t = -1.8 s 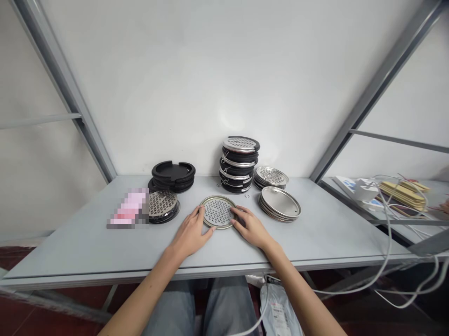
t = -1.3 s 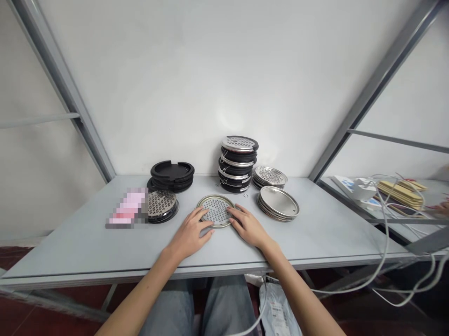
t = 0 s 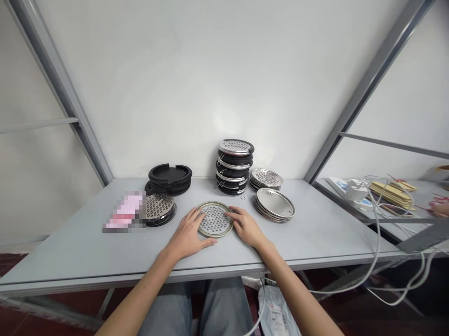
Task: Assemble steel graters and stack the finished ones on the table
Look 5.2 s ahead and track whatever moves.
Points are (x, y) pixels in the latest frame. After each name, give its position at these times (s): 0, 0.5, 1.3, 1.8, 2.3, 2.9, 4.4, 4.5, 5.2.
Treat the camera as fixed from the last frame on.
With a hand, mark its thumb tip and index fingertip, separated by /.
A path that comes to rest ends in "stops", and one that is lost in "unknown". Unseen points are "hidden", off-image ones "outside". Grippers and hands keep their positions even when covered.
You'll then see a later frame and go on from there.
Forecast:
left hand: (214, 240)/(207, 213) (212, 234)/(205, 213) (174, 206)/(160, 194) (208, 226)/(208, 212) (206, 230)/(207, 223) (206, 231)/(207, 220) (206, 237)/(210, 222) (207, 235)/(207, 214) (209, 238)/(205, 212)
right hand: (235, 221)/(223, 214) (236, 220)/(225, 211) (232, 222)/(223, 215) (265, 183)/(263, 178) (267, 182)/(264, 182) (266, 180)/(265, 181) (231, 213)/(222, 208) (229, 214)/(221, 209) (228, 217)/(218, 212)

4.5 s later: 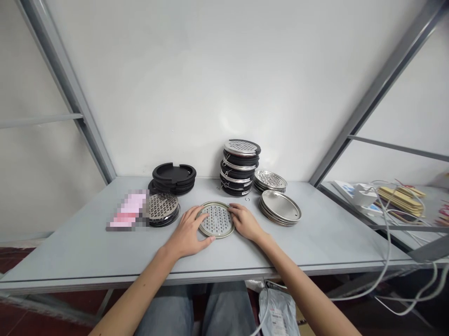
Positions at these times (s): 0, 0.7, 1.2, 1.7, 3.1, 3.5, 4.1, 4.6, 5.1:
round steel tray with perforated insert: (215, 219) (215, 221) (215, 220) (216, 221) hidden (216, 221) (217, 233) (217, 230) (217, 227)
perforated steel grater lid: (271, 178) (271, 178) (271, 178) (270, 178) (270, 172) (297, 169) (217, 206) (218, 213) (217, 216)
right hand: (233, 216)/(225, 210) (233, 218)/(222, 213) (230, 215)/(225, 212) (269, 188)/(266, 185) (277, 177)/(272, 177) (309, 180)/(305, 177) (238, 199)/(232, 194) (235, 207)/(231, 202) (229, 213)/(229, 216)

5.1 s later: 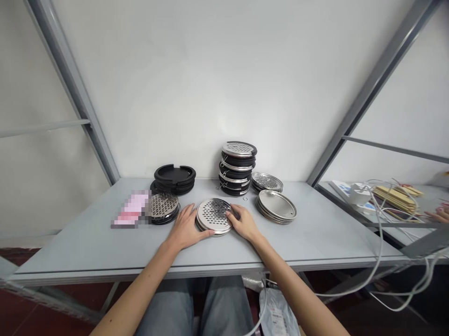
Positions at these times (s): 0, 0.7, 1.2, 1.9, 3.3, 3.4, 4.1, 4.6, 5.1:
round steel tray with perforated insert: (215, 225) (213, 224) (214, 225) (214, 226) (215, 213) (214, 214) (219, 209) (216, 218) (214, 217)
perforated steel grater lid: (215, 214) (213, 214) (213, 215) (213, 215) (215, 208) (213, 209) (218, 203) (216, 210) (213, 207)
left hand: (212, 232)/(201, 207) (211, 231)/(200, 206) (210, 231)/(201, 206) (212, 232)/(204, 207) (201, 217)/(201, 205) (197, 214)/(201, 207) (201, 215)/(197, 197) (204, 219)/(210, 210) (199, 219)/(202, 204)
right hand: (227, 211)/(227, 214) (226, 212)/(226, 212) (225, 213)/(225, 207) (225, 213)/(224, 207) (231, 213)/(229, 205) (230, 213)/(230, 203) (235, 210)/(233, 205) (227, 217)/(222, 213) (231, 213)/(225, 206)

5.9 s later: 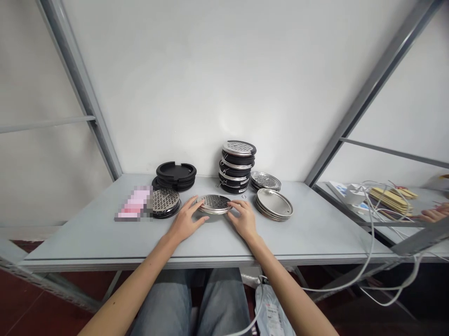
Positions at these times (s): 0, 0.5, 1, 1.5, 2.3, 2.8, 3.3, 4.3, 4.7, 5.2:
perforated steel grater lid: (215, 203) (211, 204) (211, 207) (211, 208) (211, 210) (211, 208) (211, 209) (211, 211) (212, 208) (215, 209)
left hand: (206, 217)/(205, 200) (207, 218)/(203, 201) (205, 215)/(204, 204) (201, 212)/(203, 203) (201, 211)/(201, 202) (201, 211)/(201, 203) (201, 212)/(201, 203) (211, 228)/(204, 204) (209, 220)/(206, 204) (206, 221)/(207, 204)
right hand: (230, 210)/(227, 203) (222, 218)/(220, 207) (222, 216)/(219, 214) (223, 213)/(220, 207) (224, 214)/(222, 209) (231, 208)/(228, 204) (264, 205)/(262, 207) (220, 228)/(223, 207) (230, 217)/(224, 206) (231, 218)/(225, 205)

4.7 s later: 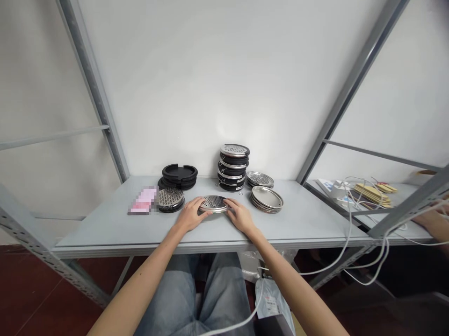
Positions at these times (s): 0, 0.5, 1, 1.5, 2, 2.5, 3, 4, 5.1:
perforated steel grater lid: (213, 203) (215, 203) (216, 205) (221, 197) (219, 201) (226, 197) (234, 189) (217, 203) (215, 202)
round black notched holder: (180, 172) (180, 172) (180, 172) (180, 171) (179, 172) (167, 161) (211, 208) (210, 204) (212, 204)
left hand: (211, 212)/(207, 200) (208, 213)/(208, 199) (212, 218)/(209, 201) (184, 179)/(186, 171) (171, 178)/(174, 176) (165, 170)/(168, 169) (202, 218)/(210, 216) (203, 215)/(203, 199) (203, 215)/(204, 199)
right hand: (229, 210)/(223, 200) (230, 210)/(224, 199) (228, 212)/(224, 200) (232, 207)/(229, 197) (228, 211)/(224, 203) (232, 206)/(229, 199) (243, 201)/(241, 193) (228, 213)/(220, 206) (224, 214)/(227, 198)

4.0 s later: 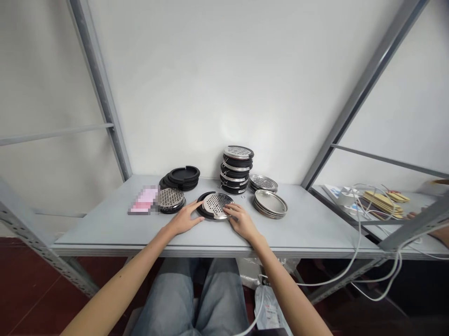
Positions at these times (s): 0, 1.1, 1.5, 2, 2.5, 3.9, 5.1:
right hand: (229, 216)/(221, 209) (225, 217)/(228, 201) (224, 220)/(227, 202) (225, 219)/(228, 198) (228, 214)/(234, 196) (223, 222)/(226, 205) (223, 224)/(228, 201)

